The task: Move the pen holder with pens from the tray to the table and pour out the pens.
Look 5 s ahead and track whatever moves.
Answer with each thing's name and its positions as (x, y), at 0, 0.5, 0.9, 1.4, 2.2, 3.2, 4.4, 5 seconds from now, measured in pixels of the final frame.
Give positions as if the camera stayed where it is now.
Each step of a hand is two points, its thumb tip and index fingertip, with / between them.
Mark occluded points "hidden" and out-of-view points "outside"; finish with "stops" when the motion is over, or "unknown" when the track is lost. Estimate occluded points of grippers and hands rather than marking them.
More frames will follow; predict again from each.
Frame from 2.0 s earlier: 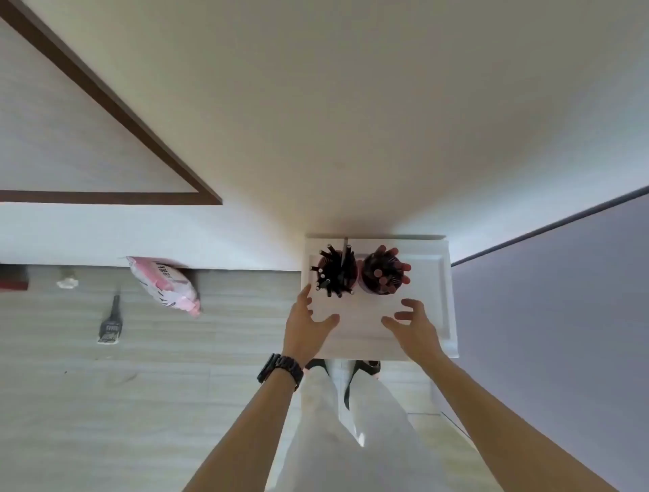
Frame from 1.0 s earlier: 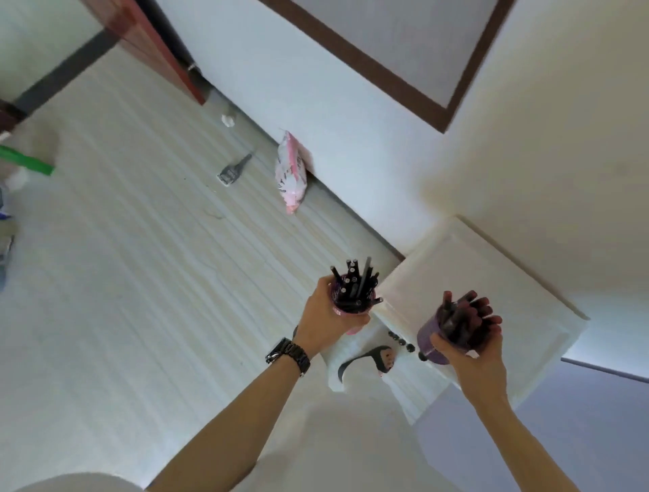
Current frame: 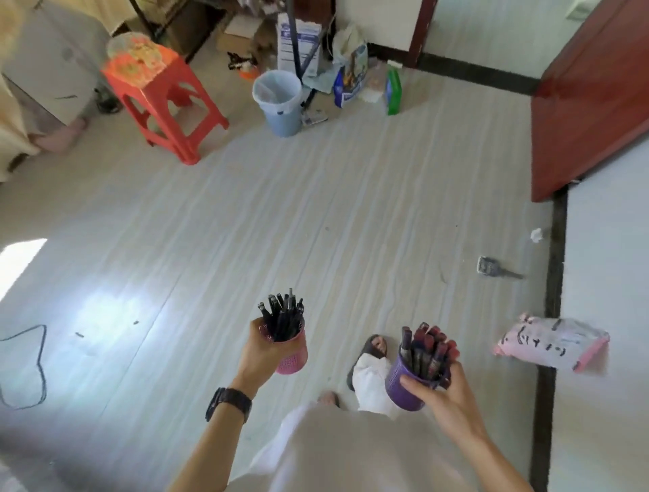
pink mesh pen holder: (289, 349) (281, 257) (255, 195) (179, 91) (152, 2) outside outside outside
purple mesh pen holder: (414, 381) (374, 219) (324, 138) (268, 84) outside outside outside outside
bunch of black pens: (282, 315) (261, 238) (234, 183) (168, 78) outside outside outside outside
bunch of red markers: (427, 350) (373, 200) (323, 124) (279, 73) outside outside outside outside
left hand: (306, 342)/(289, 313) (292, 247)/(271, 238) (263, 186)/(242, 188) (188, 82)/(165, 81) outside/(145, 6) outside outside outside
right hand: (400, 385)/(424, 360) (364, 218)/(377, 201) (316, 133)/(330, 130) (256, 78)/(277, 81) outside outside outside outside

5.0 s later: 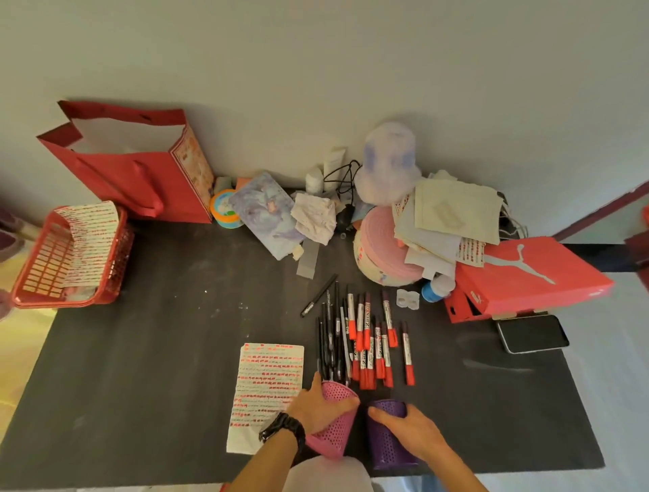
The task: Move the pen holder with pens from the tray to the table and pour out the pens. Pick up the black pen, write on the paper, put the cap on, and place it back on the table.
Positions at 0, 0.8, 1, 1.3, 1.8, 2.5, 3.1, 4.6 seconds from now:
pink mesh pen holder: (332, 419) (233, 490) (183, 456) (128, 369) (112, 340) (123, 334) stops
purple mesh pen holder: (391, 434) (356, 454) (309, 432) (228, 360) (174, 325) stops
black capped pen: (318, 295) (318, 295) (318, 295) (318, 295) (318, 295) (318, 295) (318, 295) (278, 454)
left hand: (360, 397)/(315, 370) (253, 484)/(208, 467) (204, 461)/(151, 448) (152, 372)/(102, 356) (131, 351)/(86, 328) (150, 384)/(107, 359) (276, 349)/(269, 318) (247, 490)/(245, 487)
right hand: (366, 411)/(389, 409) (342, 480)/(360, 426) (294, 471)/(316, 403) (206, 395)/(228, 339) (153, 350)/(186, 304) (228, 381)/(250, 360) (323, 394)/(336, 370) outside/(257, 485)

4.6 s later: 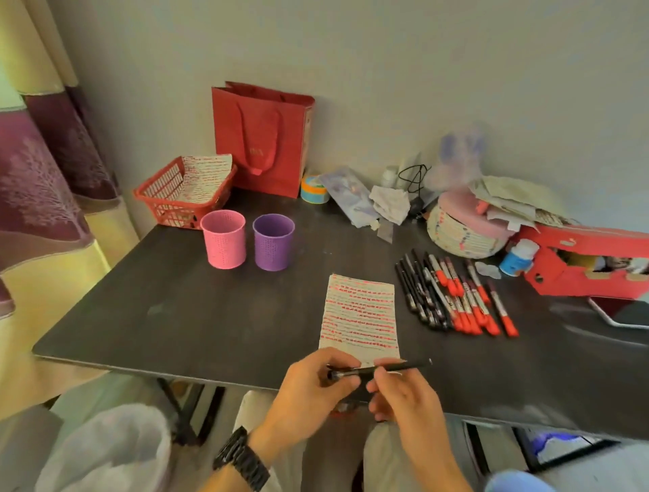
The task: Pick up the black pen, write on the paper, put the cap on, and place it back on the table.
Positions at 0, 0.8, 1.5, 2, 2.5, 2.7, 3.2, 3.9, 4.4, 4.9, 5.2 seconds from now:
black capped pen: (380, 369) (437, 385) (442, 336) (445, 350) (433, 345) (432, 344) (430, 345) (430, 346) (439, 345) stops
left hand: (356, 381)/(359, 368) (365, 385)/(369, 379) (392, 358)/(375, 317) (392, 357)/(372, 316) (394, 354)/(372, 319) (394, 355)/(373, 320) (395, 355)/(373, 319) (395, 355)/(372, 320) (396, 355)/(374, 319) (380, 331)/(382, 325) (383, 339)/(382, 320)
right hand: (374, 377)/(372, 371) (416, 366)/(411, 383) (405, 313)/(407, 321) (413, 313)/(410, 331) (401, 330)/(407, 342) (401, 329)/(406, 341) (401, 331)/(406, 345) (402, 331)/(407, 345) (410, 315)/(414, 335) (422, 326)/(415, 325) (422, 325)/(416, 327)

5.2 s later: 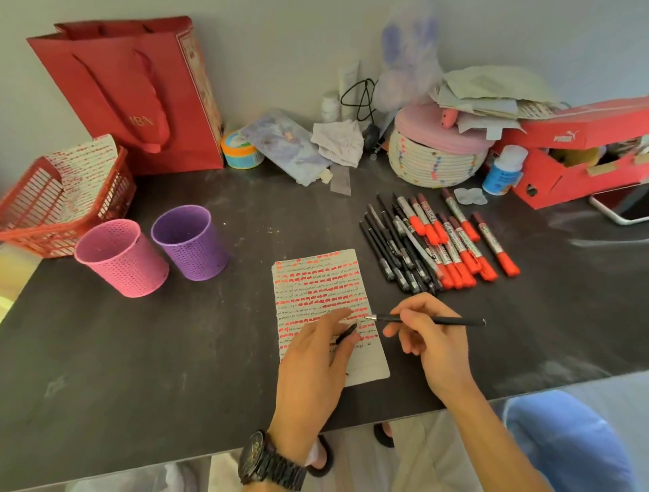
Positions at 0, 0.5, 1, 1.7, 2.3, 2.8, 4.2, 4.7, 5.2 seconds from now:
black capped pen: (425, 320) (423, 321) (403, 325) (400, 322) (349, 287) (182, 357) (176, 366) stops
left hand: (358, 336)/(352, 312) (355, 337)/(353, 321) (357, 340)/(358, 323) (351, 339)/(353, 326) (324, 324)/(320, 302) (164, 389)/(161, 381) (257, 315)/(247, 290) (389, 256)/(371, 265) (390, 252)/(380, 267)
right hand: (402, 309)/(394, 315) (400, 313)/(390, 319) (376, 323)/(370, 326) (372, 323)/(367, 325) (362, 339)/(355, 321) (367, 339)/(359, 323) (369, 329)/(361, 318) (400, 338)/(390, 329) (402, 329)/(393, 322)

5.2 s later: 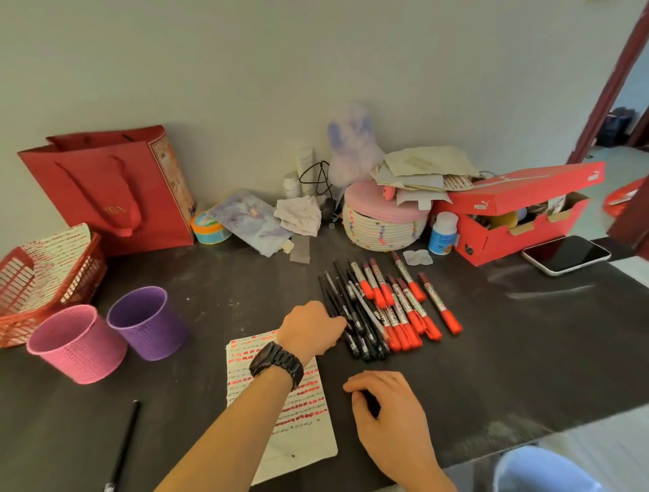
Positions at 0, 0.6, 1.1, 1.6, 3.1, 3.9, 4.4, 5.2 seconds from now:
black capped pen: (333, 309) (345, 438) (386, 390) (363, 382) (364, 383) (377, 378) (376, 377) (356, 385)
left hand: (338, 318)/(330, 333) (327, 471)/(330, 465) (243, 452)/(249, 462) (328, 431)/(290, 396) (329, 430)/(289, 396) (319, 420)/(294, 394) (293, 414)/(298, 384) (296, 416)/(303, 395)
right hand: (351, 397)/(340, 391) (317, 446)/(314, 454) (369, 367)/(363, 394) (327, 373)/(340, 398) (336, 384)/(344, 400) (338, 355)/(348, 378) (362, 379)/(346, 382) (346, 386)/(336, 384)

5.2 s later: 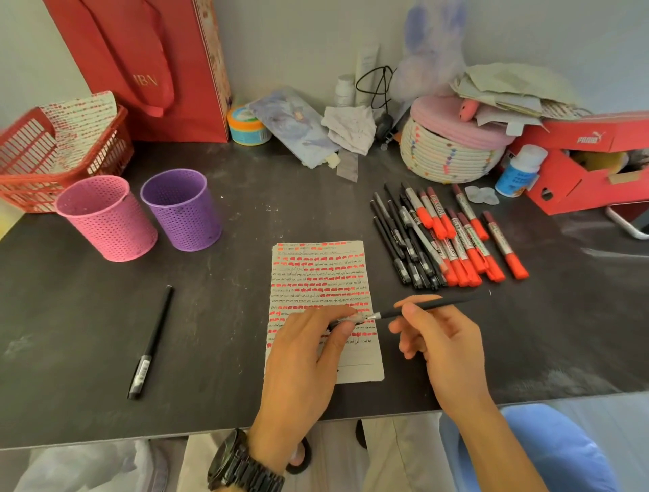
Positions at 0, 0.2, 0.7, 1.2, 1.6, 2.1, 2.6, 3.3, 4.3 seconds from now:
black capped pen: (421, 307) (415, 309) (405, 316) (394, 316) (363, 277) (110, 336) (129, 340) (139, 334) (137, 343)
left hand: (351, 326)/(357, 308) (352, 325)/(359, 306) (351, 322)/(361, 303) (345, 317)/(358, 318) (314, 296)/(330, 290) (73, 359)/(80, 353) (94, 356)/(98, 364) (151, 336)/(137, 314) (295, 301)/(296, 269)
right hand: (408, 306)/(396, 303) (398, 309)/(393, 306) (381, 323)/(371, 316) (373, 326)/(362, 317) (359, 337)/(358, 311) (360, 337)/(359, 310) (365, 334)/(364, 310) (364, 335)/(363, 311) (384, 301)/(379, 279)

